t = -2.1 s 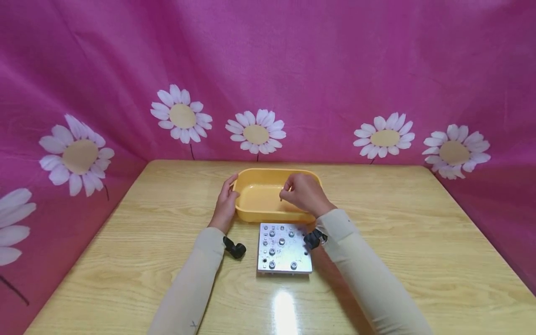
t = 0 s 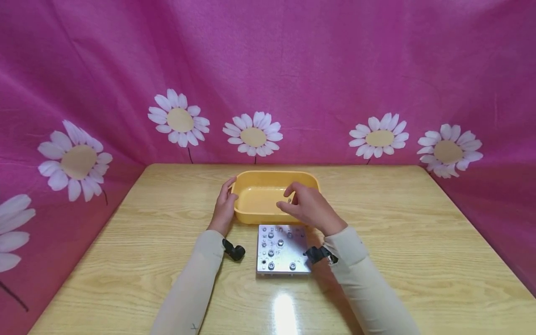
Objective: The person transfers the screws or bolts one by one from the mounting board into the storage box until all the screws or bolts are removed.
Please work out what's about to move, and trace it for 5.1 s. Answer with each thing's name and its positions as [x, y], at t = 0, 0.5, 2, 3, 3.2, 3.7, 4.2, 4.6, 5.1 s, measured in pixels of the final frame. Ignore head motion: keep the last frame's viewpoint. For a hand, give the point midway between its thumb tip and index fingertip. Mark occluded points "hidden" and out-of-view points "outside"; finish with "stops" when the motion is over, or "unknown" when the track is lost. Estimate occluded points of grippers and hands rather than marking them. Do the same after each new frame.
thick silver bolt: [281, 243] [281, 243] [280, 241] [280, 240] [280, 240] [280, 239] [281, 237] [281, 229] [281, 216]
right hand: [285, 201] [284, 218] [285, 241] [285, 243] [285, 242] [284, 238] [285, 234] [284, 226] [284, 215]

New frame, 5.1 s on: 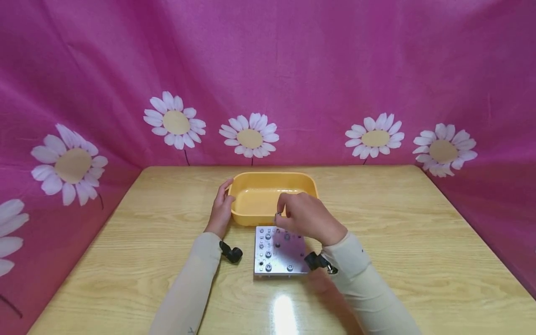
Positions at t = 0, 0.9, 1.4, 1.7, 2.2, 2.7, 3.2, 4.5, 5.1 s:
thick silver bolt: [278, 217] [275, 195] [276, 198] [276, 199] [282, 203] stops
right hand: [281, 216] [282, 193] [282, 194] [282, 194] [281, 189] [280, 194] [273, 220] [265, 243] [268, 244]

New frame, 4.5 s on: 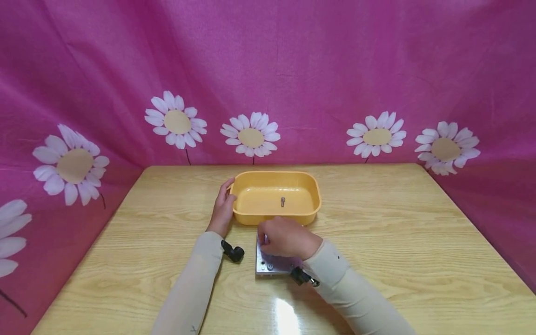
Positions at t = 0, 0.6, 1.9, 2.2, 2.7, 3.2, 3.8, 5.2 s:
small silver bolt: [264, 242] [262, 243] [262, 242] [263, 242] [263, 240] [264, 237] [268, 230] [275, 197]
right hand: [266, 243] [270, 243] [269, 243] [270, 241] [268, 238] [268, 234] [271, 227] [284, 195]

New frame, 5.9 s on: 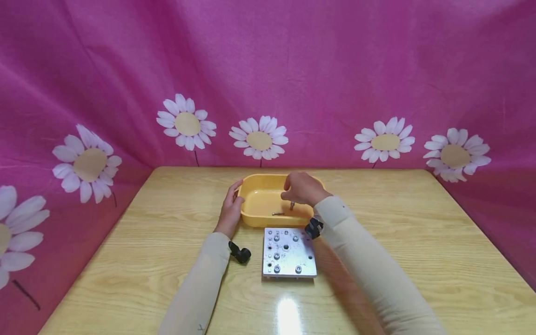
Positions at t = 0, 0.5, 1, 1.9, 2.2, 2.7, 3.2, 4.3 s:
right hand: [288, 194] [289, 198] [286, 214] [290, 232] stops

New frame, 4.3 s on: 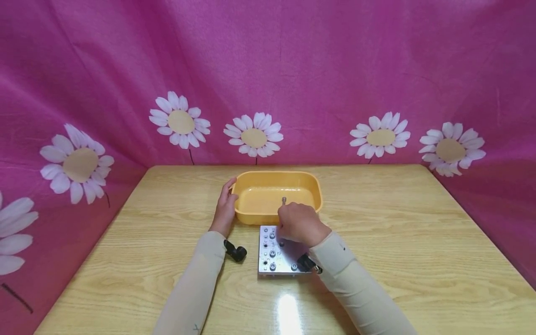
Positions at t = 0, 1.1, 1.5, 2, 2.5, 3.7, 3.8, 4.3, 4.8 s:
small silver bolt: [281, 227] [280, 227] [281, 226] [281, 226] [280, 226] [280, 222] [281, 222] [281, 219] [279, 196]
right hand: [286, 228] [286, 228] [286, 227] [286, 229] [283, 231] [284, 221] [284, 221] [285, 219] [283, 196]

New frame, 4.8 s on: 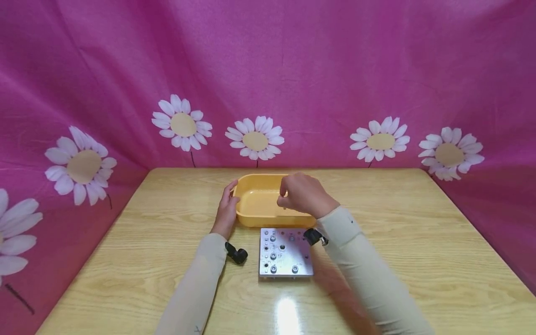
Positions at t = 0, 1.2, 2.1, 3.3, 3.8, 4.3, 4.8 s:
small silver bolt: [281, 198] [260, 209] hidden hidden hidden hidden hidden
right hand: [284, 198] [279, 189] [270, 212] [270, 232] stops

